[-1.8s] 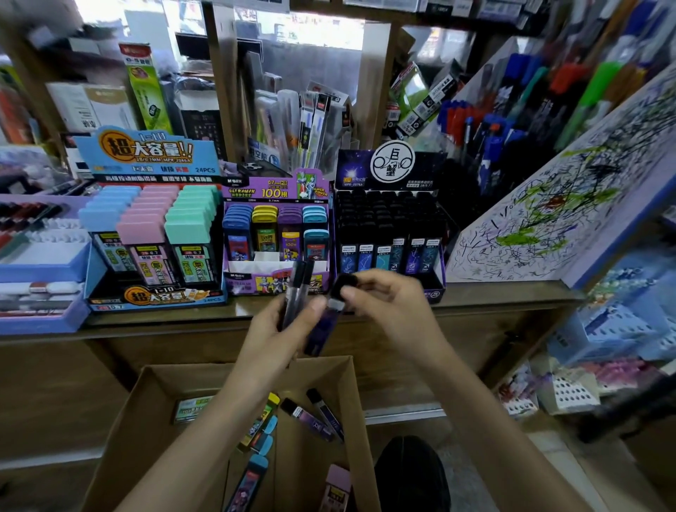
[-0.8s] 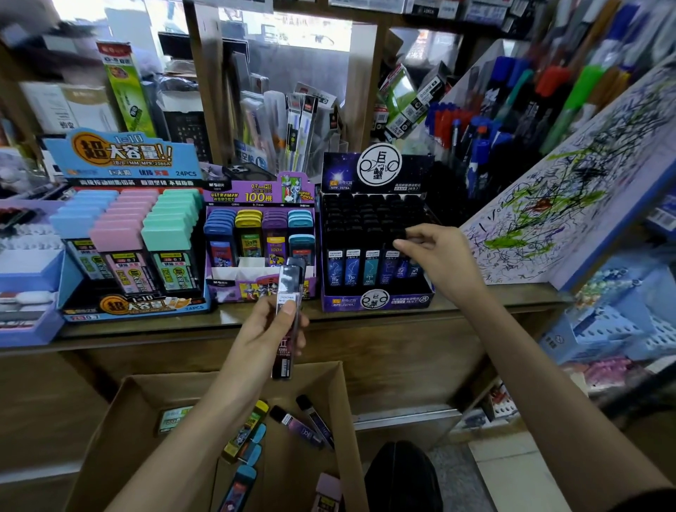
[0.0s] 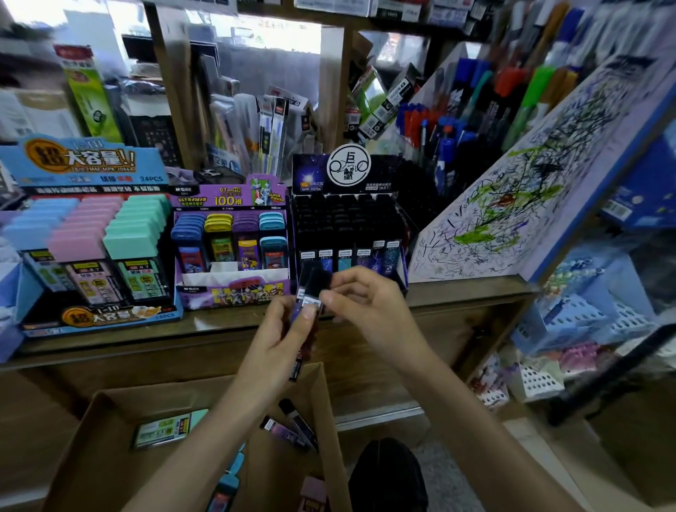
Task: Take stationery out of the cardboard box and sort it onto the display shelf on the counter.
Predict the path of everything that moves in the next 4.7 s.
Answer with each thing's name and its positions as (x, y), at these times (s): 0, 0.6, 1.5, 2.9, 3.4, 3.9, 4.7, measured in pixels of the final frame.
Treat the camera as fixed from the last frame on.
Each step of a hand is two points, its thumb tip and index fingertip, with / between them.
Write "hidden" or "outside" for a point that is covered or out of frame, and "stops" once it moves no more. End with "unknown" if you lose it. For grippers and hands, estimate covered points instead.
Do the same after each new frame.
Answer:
dark red lead case with black cap: (309, 306) (386, 259) hidden (378, 265) stops
navy lead case with black cap: (297, 343) (286, 320) (357, 295) (392, 264) stops
yellow-capped lead case: (226, 437) (226, 437) (226, 437) (226, 437) (226, 437) (226, 437) (233, 473)
purple-pink lead case with black cap: (284, 432) (284, 432) (284, 432) (284, 432) (284, 432) (284, 432) (267, 446)
dark blue lead case with black cap: (299, 422) (299, 422) (299, 422) (299, 422) (299, 422) (299, 422) (286, 449)
blue-capped cartoon lead case: (231, 463) (231, 463) (231, 463) (231, 463) (231, 463) (231, 463) (215, 488)
left hand: (307, 308)/(313, 301) (286, 307)/(299, 308) (359, 286)/(370, 290) (341, 269)/(345, 238) (207, 472)/(208, 440) (227, 484)/(225, 440) (226, 496)/(219, 466)
right hand: (322, 297)/(324, 290) (399, 236)/(400, 228) (376, 264)/(371, 254) (403, 246)/(408, 232) (287, 439)/(287, 425) (271, 450)/(289, 410) (261, 464)/(274, 454)

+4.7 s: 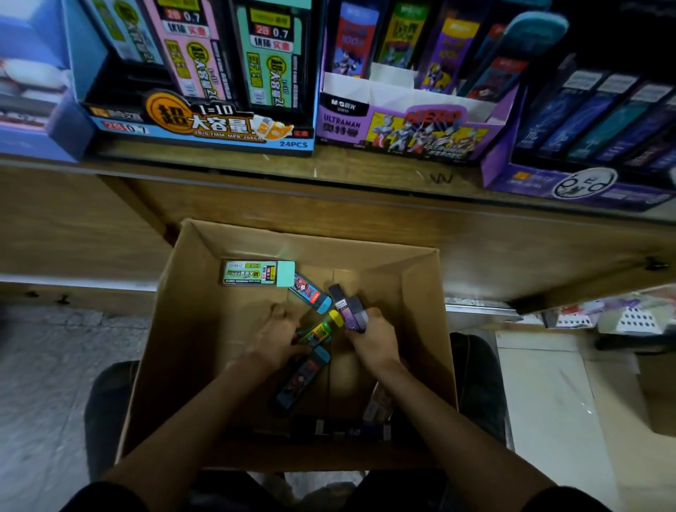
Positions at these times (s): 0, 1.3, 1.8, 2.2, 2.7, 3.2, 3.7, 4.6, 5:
yellow-capped lead case: (321, 330) (345, 258) (395, 156) (395, 130) (400, 126) (428, 138) (459, 167) (454, 178) (454, 166)
purple-pink lead case with black cap: (343, 307) (363, 278) (403, 210) (403, 194) (409, 193) (433, 206) (577, 156) (588, 127) (614, 128)
dark blue lead case with black cap: (358, 312) (413, 255) (549, 144) (533, 113) (532, 123) hidden hidden hidden hidden
blue-capped cartoon lead case: (302, 338) (340, 323) (387, 259) (382, 238) (384, 238) (397, 254) (415, 246) (406, 223) (399, 219)
left hand: (311, 346)/(303, 317) (386, 282)/(379, 269) (452, 203)/(432, 174) (462, 185)/(430, 137) (469, 187)/(435, 137) (502, 202)/(464, 149) (498, 170)/(482, 176) (480, 175)/(468, 176) (479, 162)/(469, 171)
right hand: (346, 327)/(358, 321) (416, 279)/(428, 263) (675, 101)/outside (668, 63)/(661, 22) (631, 78)/(623, 42) (622, 97)/(590, 119) outside (646, 92)/(635, 73) outside/(661, 85)

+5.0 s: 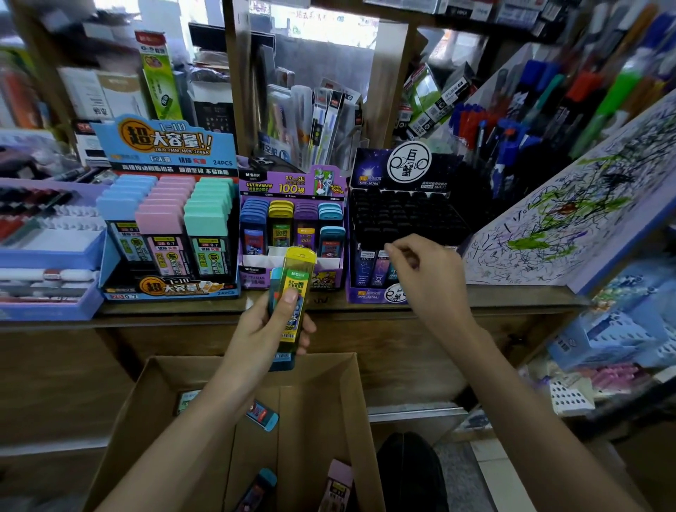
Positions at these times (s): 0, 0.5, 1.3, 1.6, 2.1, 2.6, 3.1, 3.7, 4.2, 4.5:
yellow-capped lead case: (295, 295) (279, 252) (288, 229) stops
blue-capped cartoon lead case: (279, 325) (235, 310) (211, 319) (233, 303) (326, 238) (332, 234) stops
blue-capped cartoon lead case: (257, 491) (257, 491) (257, 491) (257, 491) (257, 491) (257, 491) (257, 491) (257, 494) (252, 484) (251, 460)
wide pink lead case: (337, 487) (337, 487) (337, 487) (337, 487) (337, 487) (337, 487) (337, 487) (337, 487) outside (290, 493)
left hand: (294, 292)/(306, 296) (237, 283)/(254, 287) (203, 289)/(220, 292) (223, 277)/(242, 275) (293, 274)/(289, 253) (279, 288)/(283, 265) (256, 346)/(258, 327) outside/(245, 482) (246, 501)/(237, 477) (265, 477)/(261, 472)
right hand: (387, 245)/(386, 249) (291, 223)/(290, 216) (280, 217)/(284, 201) (269, 208)/(272, 200) (345, 207)/(340, 202) (337, 208)/(337, 201) (319, 273)/(316, 261) (336, 481)/(332, 461) (317, 489)/(317, 454) (296, 470)/(286, 454)

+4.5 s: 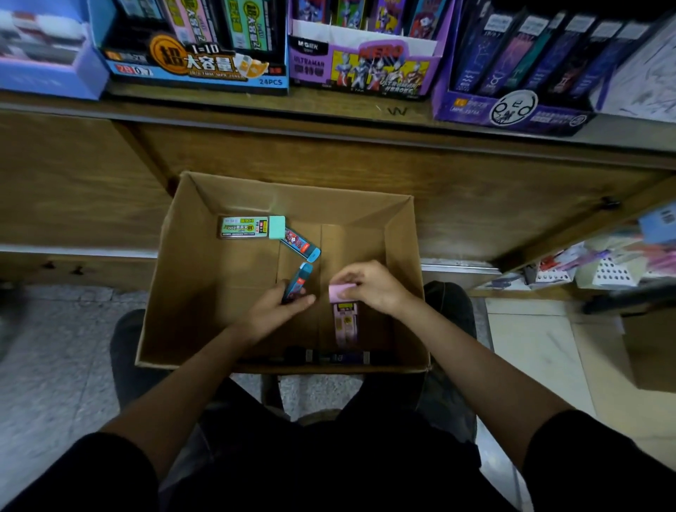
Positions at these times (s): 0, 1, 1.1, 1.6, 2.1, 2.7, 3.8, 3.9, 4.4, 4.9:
blue-capped cartoon lead case: (298, 283) (255, 271) (252, 269) (276, 238) (286, 211) (319, 158) (379, 81) (377, 81) (377, 77) (422, 84)
wide pink lead case: (344, 314) (273, 283) (269, 281) (286, 255) (330, 216) (426, 145) outside outside outside hidden
purple-teal lead case with black cap: (349, 358) (334, 357) (331, 351) (340, 287) (353, 282) (392, 198) (574, 31) (570, 35) (541, 53) (537, 57)
light blue lead case with black cap: (308, 356) (308, 357) (309, 351) (317, 243) (315, 232) (344, 192) (380, 145) (380, 145) (381, 143) (416, 151)
left hand: (311, 298)/(306, 294) (275, 286)/(277, 284) (273, 285)/(275, 281) (299, 257)/(304, 248) (332, 233)/(332, 221) (363, 191)/(363, 175) (410, 142)/(401, 119) (410, 141)/(400, 117) (411, 136)/(400, 117) (452, 146)/(433, 130)
right hand: (341, 297)/(331, 283) (336, 357)/(333, 348) (337, 352)/(333, 344) (327, 262)/(320, 261) (331, 246)/(337, 251) (415, 213)/(415, 208) outside outside (567, 16)/outside (418, 88)/(422, 58)

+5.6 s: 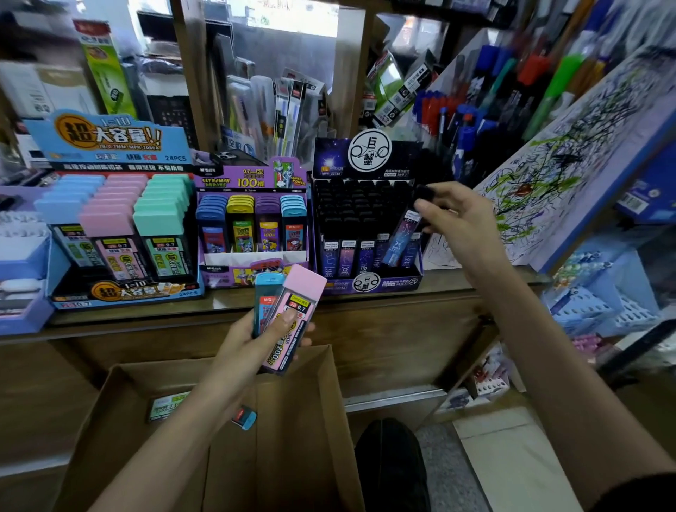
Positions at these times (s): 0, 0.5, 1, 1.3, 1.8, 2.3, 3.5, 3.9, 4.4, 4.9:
blue-capped cartoon lead case: (266, 303) (264, 302) (263, 302) (250, 295) (124, 307) outside (53, 331) (206, 259) (294, 225) (298, 230)
wide pink lead case: (290, 318) (289, 317) (289, 318) (278, 309) (178, 299) (129, 240) (122, 256) stops
light blue lead case with black cap: (406, 229) (389, 247) (381, 255) stops
left hand: (292, 314)/(299, 304) (289, 314)/(297, 304) (288, 314)/(296, 304) (276, 303)/(286, 292) (132, 299)/(165, 300) outside/(15, 332) (38, 308)/(68, 315) (187, 272)/(196, 267) (244, 283)/(245, 254) (209, 329)/(215, 316)
right hand: (417, 202)/(419, 192) (391, 226)/(389, 210) (381, 234)/(387, 218) (382, 221)/(386, 200) (189, 258)/(184, 250) (110, 207)/(111, 200) (86, 242)/(91, 219) (209, 238)/(198, 219) (298, 210)/(297, 200) (275, 255)/(274, 241)

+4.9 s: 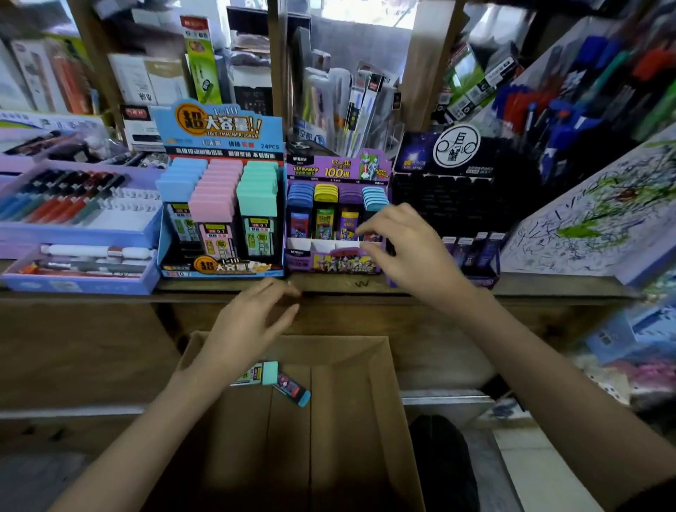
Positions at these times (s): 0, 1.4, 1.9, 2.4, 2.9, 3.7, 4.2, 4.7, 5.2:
blue-capped cartoon lead case: (292, 389) (301, 388) (275, 390) (231, 403) (240, 405) (339, 336) (370, 276) (372, 281) (371, 284)
wide mint green lead case: (254, 374) (259, 391) (259, 380) (215, 400) (226, 399) (327, 334) (355, 274) (357, 277) (358, 279)
violet lead case with black cap: hidden outside outside outside (269, 484) (375, 324) (512, 232) (500, 245) (488, 252)
left hand: (295, 308)/(300, 295) (255, 405)/(244, 377) (272, 390)/(271, 380) (229, 412)/(233, 399) (241, 412)/(244, 398) (342, 347)/(341, 327) (375, 287)/(371, 268) (375, 290)/(374, 270) (376, 293)/(373, 275)
right hand: (363, 243)/(362, 230) (306, 402)/(309, 383) (290, 380)/(290, 368) outside (283, 470)/(279, 476) (389, 297)/(384, 292) (524, 211)/(531, 200) (503, 232)/(503, 213) (489, 235)/(500, 228)

